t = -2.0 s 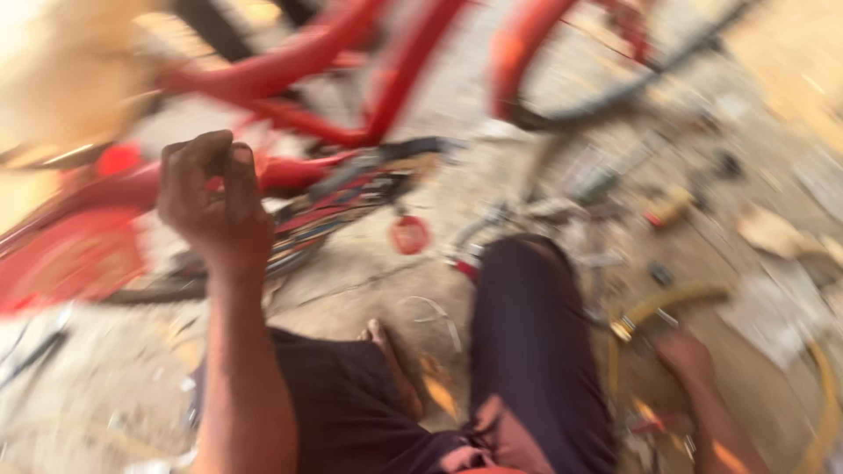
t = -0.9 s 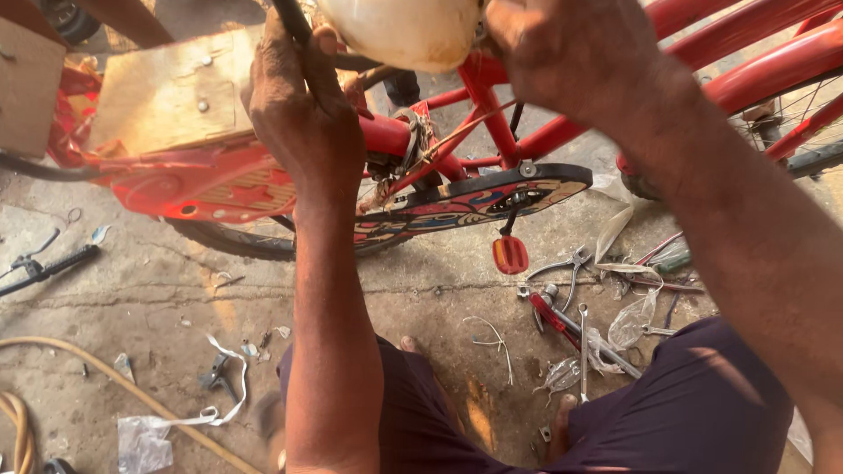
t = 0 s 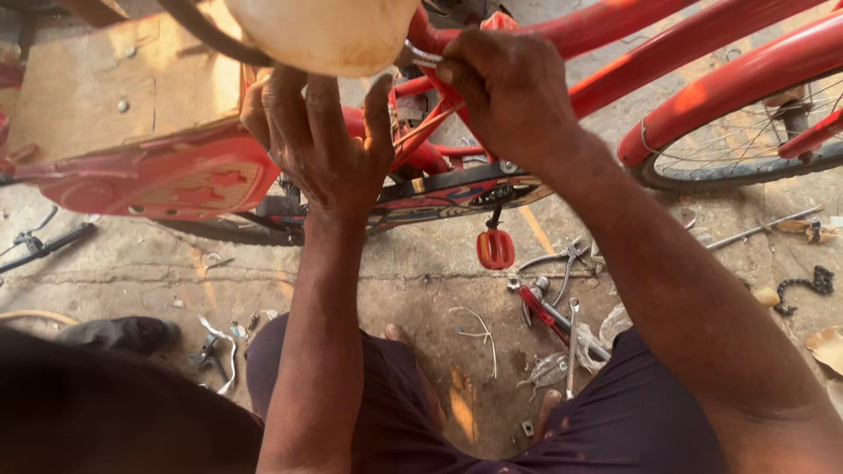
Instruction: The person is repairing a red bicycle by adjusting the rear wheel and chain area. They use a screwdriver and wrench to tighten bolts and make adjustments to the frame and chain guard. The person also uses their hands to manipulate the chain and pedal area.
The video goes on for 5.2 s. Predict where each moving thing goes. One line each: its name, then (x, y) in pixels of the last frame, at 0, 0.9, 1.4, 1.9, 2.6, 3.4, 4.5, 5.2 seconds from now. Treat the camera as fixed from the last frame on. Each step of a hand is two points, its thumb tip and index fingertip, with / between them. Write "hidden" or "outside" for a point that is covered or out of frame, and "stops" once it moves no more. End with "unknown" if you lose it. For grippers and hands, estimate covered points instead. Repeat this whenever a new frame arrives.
small silver wrench: (427, 57) hidden hidden (436, 57) (408, 84) (410, 65) (402, 65) (412, 68)
left hand: (389, 79)/(332, 49) (376, 86)/(349, 77) (409, 47)/(405, 32) (385, 77)/(360, 55) (375, 81)/(332, 44) (371, 70)/(323, 39) (376, 77)/(327, 44) (365, 79)/(326, 50)
right hand: (440, 66)/(460, 69) (450, 105)/(451, 107) (403, 81)/(406, 79) (442, 60)/(475, 61) (416, 117)/(422, 122) (411, 64)/(433, 66) (419, 60)/(450, 68) (415, 77)/(447, 77)

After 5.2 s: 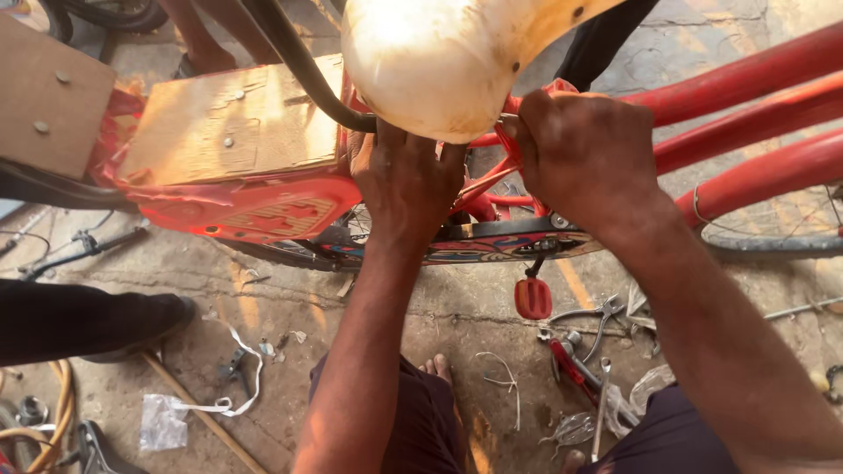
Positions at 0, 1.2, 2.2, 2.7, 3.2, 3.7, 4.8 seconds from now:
small silver wrench: (506, 120) (495, 156) (486, 124) (491, 126) (467, 149) (471, 325) (488, 302)
left hand: (461, 123)/(436, 94) (448, 140)/(437, 104) (461, 124)/(429, 97) (469, 142)/(443, 118) (463, 147)/(438, 118) (368, 149)/(343, 143) (365, 139)/(339, 126)
right hand: (507, 128)/(537, 131) (503, 169)/(512, 175) (497, 134)/(522, 137) (517, 140)/(530, 141) (487, 182)/(487, 177) (488, 337)/(488, 331) (506, 309)/(505, 308)

